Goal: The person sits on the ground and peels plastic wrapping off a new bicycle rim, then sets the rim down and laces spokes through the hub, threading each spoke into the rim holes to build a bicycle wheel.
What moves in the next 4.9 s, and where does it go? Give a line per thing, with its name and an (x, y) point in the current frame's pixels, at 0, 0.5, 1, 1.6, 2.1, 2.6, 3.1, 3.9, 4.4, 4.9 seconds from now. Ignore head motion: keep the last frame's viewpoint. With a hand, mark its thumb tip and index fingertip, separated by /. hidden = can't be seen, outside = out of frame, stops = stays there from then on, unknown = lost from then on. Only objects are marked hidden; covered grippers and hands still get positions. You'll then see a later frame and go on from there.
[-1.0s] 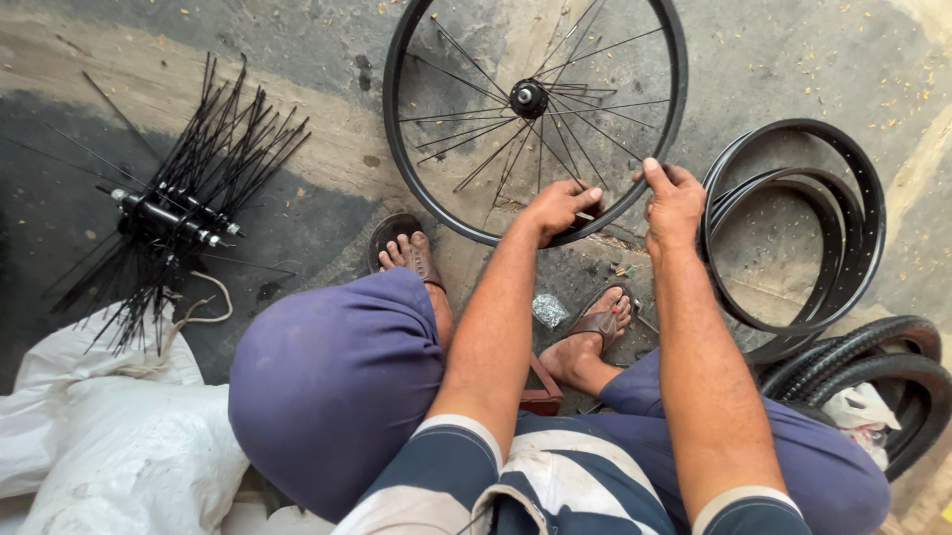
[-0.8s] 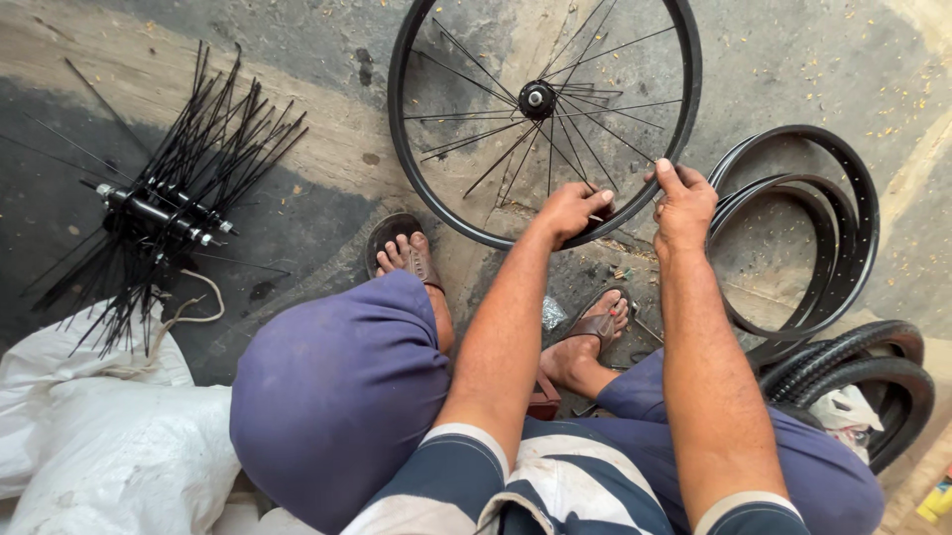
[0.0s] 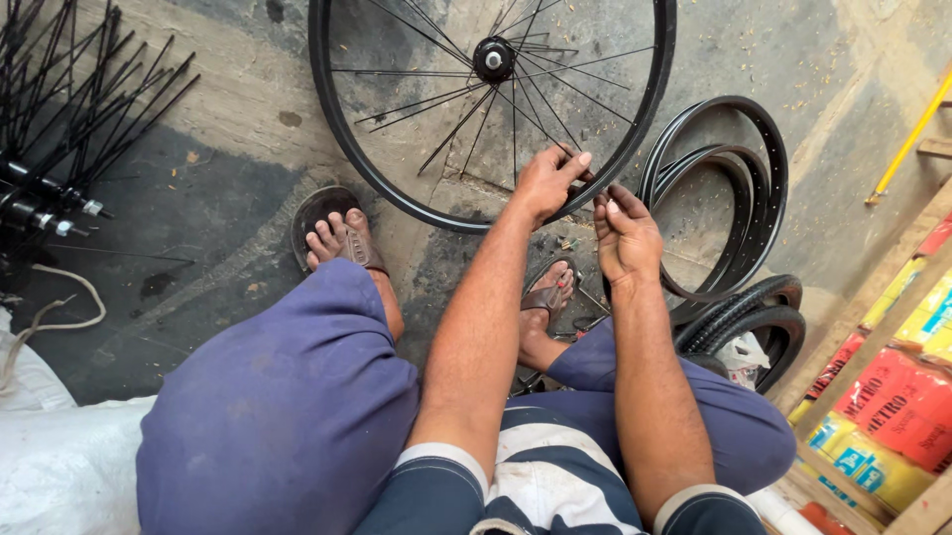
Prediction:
black spoked bicycle wheel: (494, 59) (494, 60) (497, 65) (474, 139) (460, 132) (531, 86) (552, 93) (517, 148) (535, 171) (555, 196)
left hand: (600, 144)/(595, 160) (600, 149)/(597, 163) (606, 159)/(592, 162) (589, 169)/(576, 174) (560, 173)/(554, 181) (549, 168)/(541, 174) (547, 166)/(537, 171) (555, 185)/(545, 196) unknown
right hand: (611, 196)/(612, 181) (607, 189)/(613, 180) (602, 181)/(605, 173) (596, 183)/(585, 197) (566, 186)/(551, 199) (553, 174)/(534, 189) (554, 184)/(542, 180) (462, 285)/(464, 265) (495, 281)/(490, 258) (545, 293)/(542, 286)

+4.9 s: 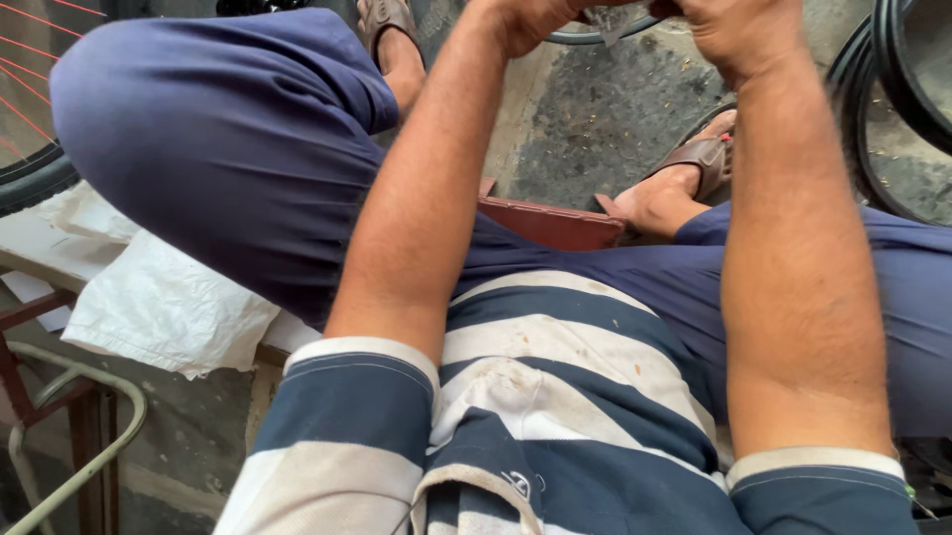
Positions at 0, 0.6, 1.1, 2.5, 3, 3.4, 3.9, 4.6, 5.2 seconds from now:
small clear bag of silver spoke nipples: (610, 18) outside outside (700, 2) outside (634, 47) (605, 125) (600, 95) (593, 107)
left hand: outside/(623, 1) outside outside outside outside (653, 62)/(643, 50) (593, 104)/(583, 95) (604, 119)/(575, 109) (561, 127)/(587, 68)
right hand: outside outside outside outside (675, 50)/(692, 52) (657, 65)/(657, 2) (622, 135)/(616, 102) (607, 146)/(618, 128) (633, 123)/(629, 113)

